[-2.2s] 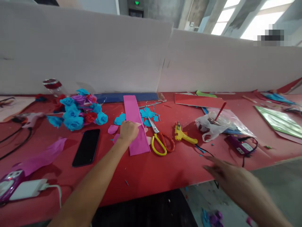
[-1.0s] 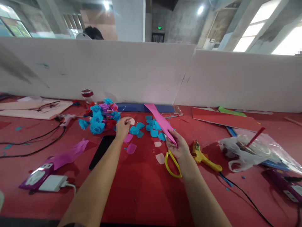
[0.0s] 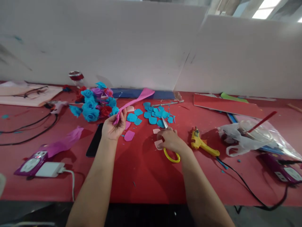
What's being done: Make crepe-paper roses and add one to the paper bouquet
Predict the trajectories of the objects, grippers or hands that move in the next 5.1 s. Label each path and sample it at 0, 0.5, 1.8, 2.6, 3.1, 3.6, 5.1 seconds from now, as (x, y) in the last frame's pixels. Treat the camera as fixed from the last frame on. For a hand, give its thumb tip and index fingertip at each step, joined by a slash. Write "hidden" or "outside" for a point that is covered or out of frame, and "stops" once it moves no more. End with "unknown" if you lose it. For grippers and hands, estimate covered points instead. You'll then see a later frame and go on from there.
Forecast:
long pink crepe-paper strip: (134, 102) (135, 100) (153, 111) (153, 111) (149, 113) (144, 114) (137, 115)
yellow and red handled scissors: (169, 142) (169, 142) (169, 142) (169, 142) (171, 141) (178, 141) (141, 140)
pale pink petal template: (156, 131) (156, 133) (154, 128) (154, 132) (143, 129) (131, 128) (113, 130)
left hand: (119, 115)/(122, 105) (120, 114)/(120, 104) (152, 131)/(154, 128) (154, 135)/(156, 130) (144, 129)/(144, 125) (135, 129)/(132, 125) (116, 128)/(111, 123)
right hand: (159, 146)/(158, 141) (157, 132)/(157, 132) (155, 129)/(156, 132) (155, 135)/(157, 136) (175, 149)/(177, 143) (178, 150)/(181, 133) (151, 138)/(148, 151)

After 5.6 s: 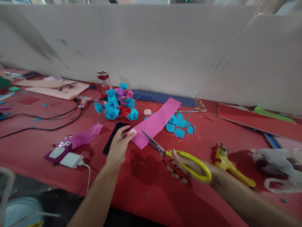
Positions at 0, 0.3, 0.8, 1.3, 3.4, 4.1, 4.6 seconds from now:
long pink crepe-paper strip: (156, 122) (155, 123) (153, 123) (152, 124) (161, 123) (168, 97) (199, 104)
yellow and red handled scissors: (171, 155) (170, 155) (169, 155) (166, 153) hidden (216, 151) (237, 150)
pale pink petal template: (133, 132) (132, 133) (132, 134) (132, 135) (142, 139) hidden hidden
left hand: (136, 132)/(130, 126) (135, 132)/(130, 126) (135, 133)/(131, 128) (135, 133)/(130, 129) (146, 141)/(147, 137) (161, 91)/(164, 82) (234, 109)/(232, 105)
right hand: (169, 149)/(165, 162) (169, 149)/(165, 160) (164, 154)/(165, 160) (167, 150)/(161, 159) unknown

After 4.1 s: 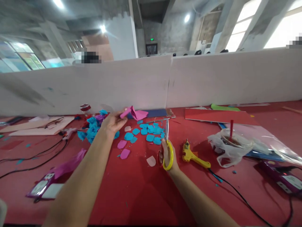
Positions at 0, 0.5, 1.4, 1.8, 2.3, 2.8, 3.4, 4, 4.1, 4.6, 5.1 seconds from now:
long pink crepe-paper strip: (135, 114) (162, 114) (159, 119) stops
yellow and red handled scissors: (168, 146) (177, 142) (160, 140) (162, 141) (161, 142) (156, 142) (143, 157) (145, 156) (145, 156) (145, 157) (146, 155)
pale pink petal template: hidden hidden (145, 142) (147, 144) (145, 145) (105, 132) (124, 135) (129, 137) (129, 138) (129, 138) (134, 140)
short pink crepe-paper piece: hidden hidden (149, 142) (152, 143) (150, 144) (110, 126) (128, 128) (132, 132) (132, 132) (134, 133) (134, 142)
left hand: (125, 112)/(125, 106) (181, 113)/(179, 110) (147, 144)/(146, 143) (148, 147)/(148, 143) (147, 145)/(148, 146) (109, 131)/(106, 133) (125, 134)/(124, 135) (130, 136)/(130, 137) (130, 136)/(130, 137) (131, 137)/(130, 137) (135, 139)/(133, 139)
right hand: (163, 139)/(163, 147) (173, 138)/(170, 140) (148, 144)/(154, 136) (150, 145)/(156, 135) (150, 146)/(155, 136) (149, 147)/(151, 139) (139, 161)/(139, 155) (140, 157)/(140, 156) (140, 158)/(140, 156) (138, 157)/(141, 158) (140, 153)/(143, 161)

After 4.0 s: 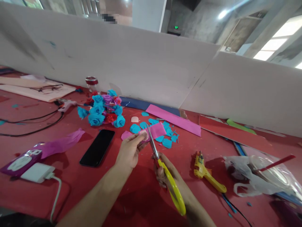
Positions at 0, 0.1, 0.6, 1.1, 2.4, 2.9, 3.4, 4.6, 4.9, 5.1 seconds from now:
yellow and red handled scissors: (161, 164) (161, 164) (159, 164) (160, 161) (163, 161) (162, 162) (163, 163) (170, 155) (164, 161) (164, 161)
pale pink petal template: (144, 134) (144, 134) (143, 134) (144, 136) (146, 133) (146, 134) (145, 134) (151, 140) (149, 138) (148, 138)
short pink crepe-paper piece: (156, 131) (155, 131) (155, 132) (153, 144) stops
small pink crepe-paper cutout: hidden hidden hidden (145, 139) (148, 132) (147, 132) (147, 132) (152, 140) (149, 139) (149, 139)
left hand: (147, 134)/(144, 134) (147, 134)/(144, 134) (146, 134)/(144, 133) (145, 136)/(144, 134) (146, 135)/(144, 135) (146, 135)/(143, 136) (146, 135)/(143, 137) (154, 139)/(152, 140) (151, 137)/(150, 137) (151, 137)/(150, 137)
right hand: (157, 166)/(152, 160) (157, 165)/(152, 160) (153, 163)/(153, 163) (155, 157)/(153, 165) (158, 167)/(156, 155) (158, 164)/(155, 161) (157, 161)/(155, 163) (161, 159)/(161, 151) (159, 164)/(157, 153) (159, 165)/(156, 153)

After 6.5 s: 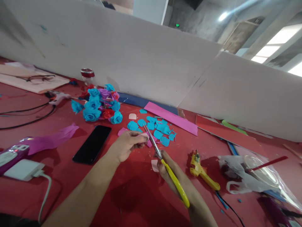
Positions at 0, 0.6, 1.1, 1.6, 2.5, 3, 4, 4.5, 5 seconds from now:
yellow and red handled scissors: (163, 161) (165, 164) (166, 165) (163, 161) (171, 153) (173, 147) (172, 150) (176, 146) (176, 146)
pale pink petal template: (145, 136) (142, 137) (138, 138) (136, 140) (143, 136) (149, 147) (137, 154) (138, 159) hidden
small pink crepe-paper cutout: (145, 137) (142, 138) (138, 137) (136, 138) (144, 137) (151, 150) (150, 157) stops
left hand: (149, 138)/(148, 139) (146, 140)/(145, 141) (142, 142)/(142, 142) (141, 144)/(141, 144) (148, 138)/(149, 131) (154, 150)/(153, 146) (140, 150)/(142, 152) (128, 131)/(132, 130) (149, 158)/(152, 151)
right hand: (158, 166)/(154, 160) (160, 166)/(159, 167) (161, 166)/(160, 166) (160, 166)/(160, 153) (164, 152)/(165, 151) (166, 148)/(166, 145) (171, 151)/(174, 145) (172, 148)/(173, 140) (169, 146)/(172, 140)

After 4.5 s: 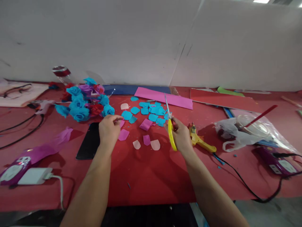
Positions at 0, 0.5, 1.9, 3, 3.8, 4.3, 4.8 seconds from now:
yellow and red handled scissors: (170, 124) (170, 124) (164, 128) (167, 126) (163, 132) (170, 145) (171, 149)
pale pink petal template: (155, 144) (155, 144) (155, 144) (137, 144) (120, 109) stops
left hand: (121, 121)/(124, 120) (147, 141)/(149, 135) (153, 131)/(153, 130) (133, 138)/(133, 138) (120, 113)/(122, 112) (146, 140)/(144, 134) (147, 140)/(148, 139)
right hand: (166, 127)/(167, 119) (163, 126)/(166, 120) (156, 132)/(161, 126) (162, 130)/(163, 123) (163, 133)/(167, 127) (170, 148)/(173, 141) (167, 150)/(163, 142)

